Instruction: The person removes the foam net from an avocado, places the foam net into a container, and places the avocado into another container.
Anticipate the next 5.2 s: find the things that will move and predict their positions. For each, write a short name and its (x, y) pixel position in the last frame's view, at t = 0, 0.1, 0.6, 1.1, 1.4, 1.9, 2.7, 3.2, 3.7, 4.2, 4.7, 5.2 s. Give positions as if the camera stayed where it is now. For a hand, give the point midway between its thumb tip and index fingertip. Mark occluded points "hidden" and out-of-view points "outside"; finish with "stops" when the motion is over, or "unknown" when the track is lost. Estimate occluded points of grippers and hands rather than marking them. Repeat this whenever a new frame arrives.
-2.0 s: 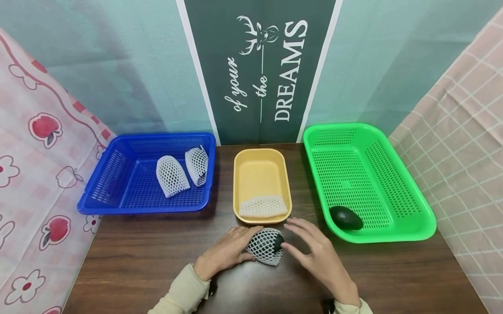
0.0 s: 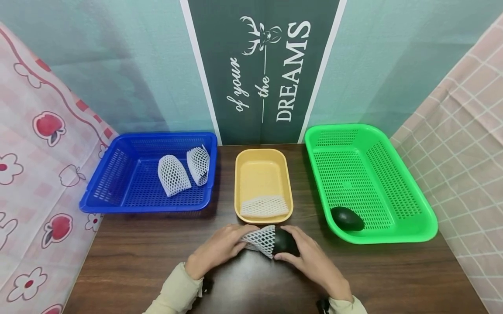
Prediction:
dark avocado: (283, 242) (285, 241) (292, 232) (321, 218) (342, 213) (357, 210) (372, 209) (367, 211) stops
white foam net: (260, 241) (259, 238) (255, 232) (256, 218) (256, 210) (256, 196) (264, 182) (267, 189) (266, 180) (271, 196) (270, 194) (270, 192)
left hand: (258, 239) (257, 237) (254, 229) (252, 215) (251, 207) (251, 195) (261, 183) (267, 193) (260, 182) (269, 198) (275, 200) (275, 195)
right hand: (283, 244) (285, 242) (296, 235) (327, 221) (349, 215) (363, 210) (382, 208) (379, 210) stops

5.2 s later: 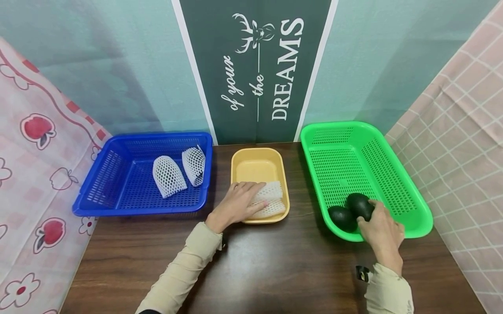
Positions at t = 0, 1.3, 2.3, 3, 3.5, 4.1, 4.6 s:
dark avocado: (360, 207) (387, 211) stops
white foam net: (266, 191) (264, 185) (259, 177) stops
left hand: (272, 194) (269, 189) (259, 187) (244, 177) (223, 163) (201, 161) (187, 163)
right hand: (375, 210) (349, 197) (339, 199) stops

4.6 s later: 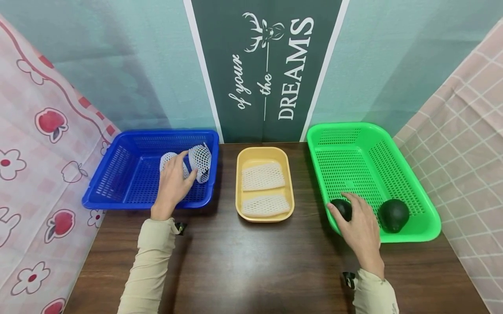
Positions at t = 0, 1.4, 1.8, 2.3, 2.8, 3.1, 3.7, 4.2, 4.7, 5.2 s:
dark avocado: (167, 163) (175, 165) (178, 169) (181, 171) stops
white foam net: (167, 163) (177, 165) (181, 169) (184, 172) (186, 173) (186, 173) (188, 172) (188, 173) (186, 174) (186, 169)
left hand: (193, 160) (181, 166) (183, 169) (180, 172) (177, 166) (178, 167) (183, 166) (186, 171) stops

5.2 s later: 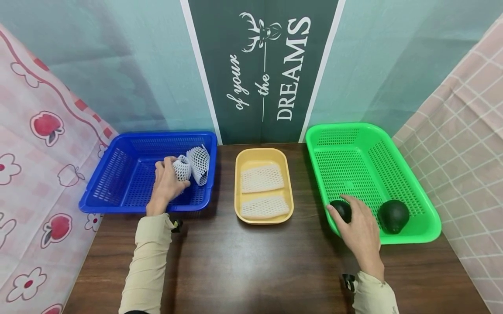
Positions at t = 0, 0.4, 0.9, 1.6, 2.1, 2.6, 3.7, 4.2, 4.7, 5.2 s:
dark avocado: (181, 171) (181, 166) (185, 164) (200, 169) (211, 172) (220, 181) (246, 215) (256, 227) (265, 243) (269, 249)
white foam net: (182, 170) (182, 165) (185, 163) (202, 168) (212, 171) (221, 180) (247, 215) (257, 227) (266, 242) (270, 249)
left hand: (183, 171) (185, 166) (189, 163) (206, 168) (215, 173) (225, 182) (251, 218) (260, 231) (270, 247) (274, 253)

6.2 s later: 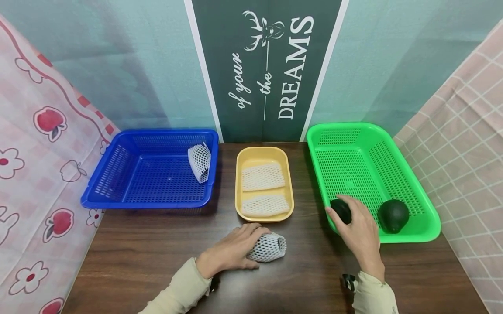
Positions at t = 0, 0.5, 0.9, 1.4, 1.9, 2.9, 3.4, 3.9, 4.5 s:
white foam net: (267, 248) (265, 246) (263, 246) (260, 244) (258, 244) stops
left hand: (270, 252) (267, 248) (263, 247) (261, 245) stops
right hand: (340, 204) (340, 205) (340, 205) (339, 205) (339, 205) (328, 209) (285, 235) (273, 246) (270, 248)

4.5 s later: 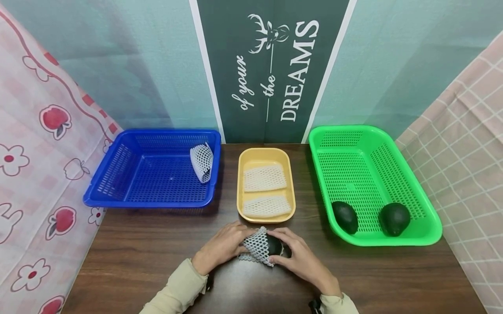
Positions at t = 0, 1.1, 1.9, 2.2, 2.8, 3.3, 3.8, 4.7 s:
dark avocado: (270, 245) (273, 245) (292, 227) (313, 216) (362, 200) (374, 205) (369, 207) (363, 211)
white foam net: (256, 246) (255, 244) (250, 233) (248, 233) (245, 214) (244, 207) (247, 206) (259, 186)
left hand: (260, 244) (259, 239) (246, 231) (243, 228) (239, 214) (239, 207) (240, 205) (253, 185)
right hand: (272, 249) (275, 246) (302, 231) (326, 220) (374, 205) (386, 205) (381, 206) (376, 212)

